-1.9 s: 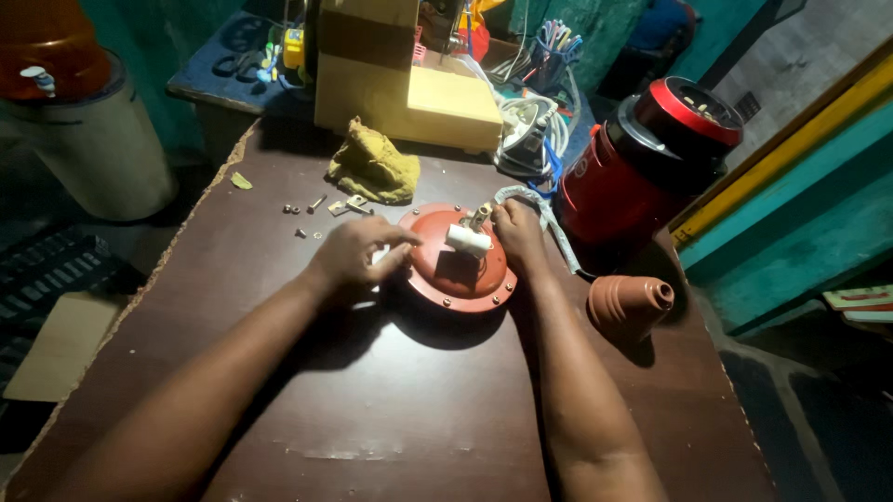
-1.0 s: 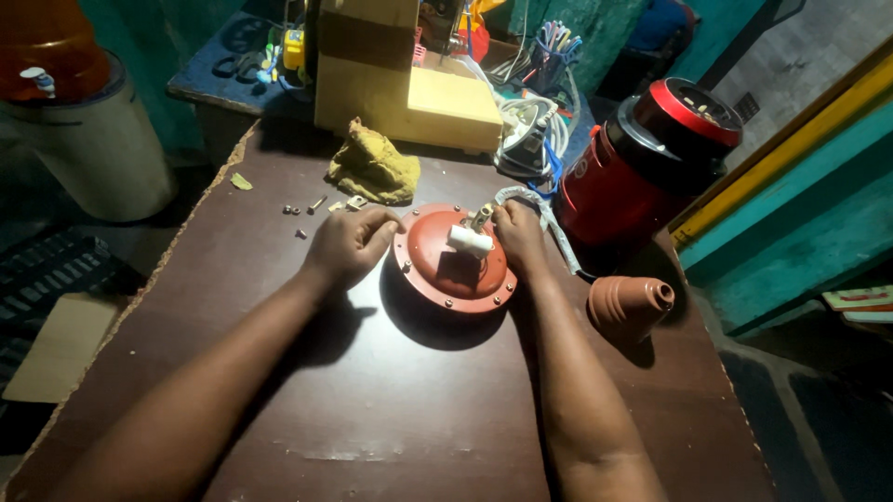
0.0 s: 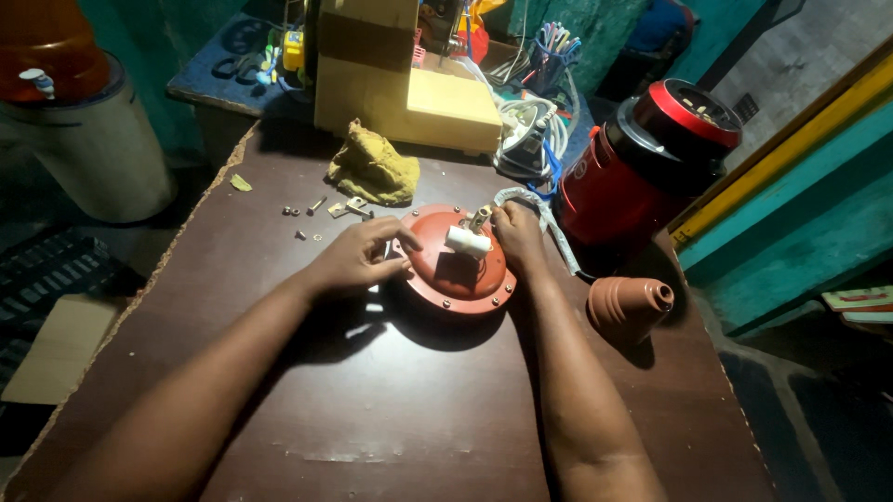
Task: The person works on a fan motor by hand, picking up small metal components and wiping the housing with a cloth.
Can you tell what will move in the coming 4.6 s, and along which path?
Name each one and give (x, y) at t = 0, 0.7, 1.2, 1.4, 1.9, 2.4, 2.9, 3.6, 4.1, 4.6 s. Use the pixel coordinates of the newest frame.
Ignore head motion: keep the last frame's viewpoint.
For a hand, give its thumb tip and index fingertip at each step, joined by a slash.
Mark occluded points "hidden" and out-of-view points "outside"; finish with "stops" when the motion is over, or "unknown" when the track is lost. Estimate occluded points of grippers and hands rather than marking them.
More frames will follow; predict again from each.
small metal screw: (407, 271) (404, 267) (406, 267) (407, 268) (408, 268) hidden hidden hidden hidden (301, 233)
left hand: (407, 266)/(417, 249) (403, 269)/(407, 258) (412, 268)/(401, 252) (411, 260)/(398, 263) (404, 270)/(411, 259) (406, 265)/(410, 246) (403, 272)/(406, 275) (310, 225)/(312, 221) (368, 215)/(365, 206) (424, 298)/(425, 290)
right hand: (495, 206)/(497, 220) (493, 207)/(498, 220) (496, 208)/(499, 222) (494, 208)/(499, 221) (494, 209)/(500, 223) (495, 209)/(498, 220) (494, 209)/(497, 219) (494, 208)/(498, 221) (495, 208)/(498, 219) (501, 224)/(506, 242)

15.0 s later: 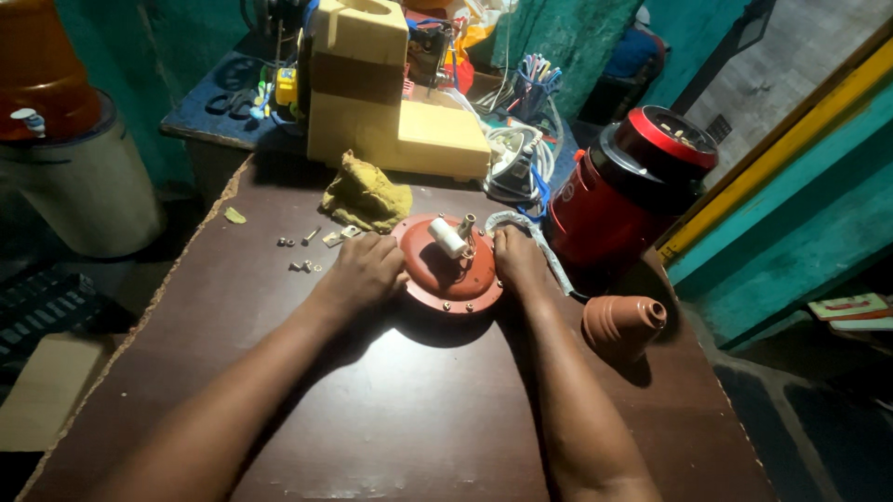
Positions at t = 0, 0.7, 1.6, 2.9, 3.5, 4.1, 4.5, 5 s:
left hand: (405, 278)/(397, 264) (409, 273)/(399, 266) (405, 283)/(402, 269) (364, 244)/(363, 236) (417, 299)/(425, 304) (420, 307)/(430, 286) (419, 297)/(420, 292) (415, 292)/(418, 284)
right hand: (500, 230)/(501, 235) (500, 228)/(501, 233) (499, 228)/(501, 231) (499, 230)/(503, 235) (498, 231)/(503, 239) (484, 222)/(489, 231) stops

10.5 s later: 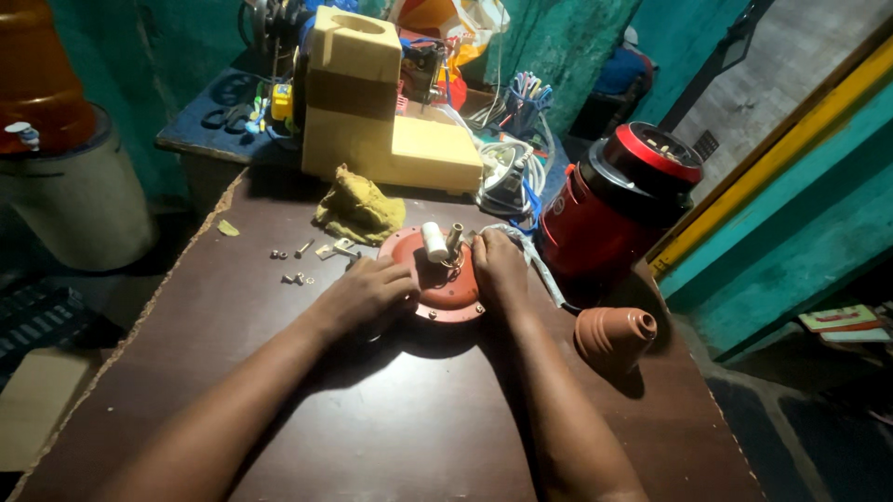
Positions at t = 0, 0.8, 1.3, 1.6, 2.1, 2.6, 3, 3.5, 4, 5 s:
left hand: (410, 305)/(411, 297) (417, 295)/(399, 301) (370, 257)/(358, 252) (319, 271)/(321, 265) (319, 272)/(320, 264) (396, 279)/(397, 282) (411, 307)/(413, 308) (419, 314)/(414, 296) (411, 306)/(404, 285) (412, 306)/(400, 287)

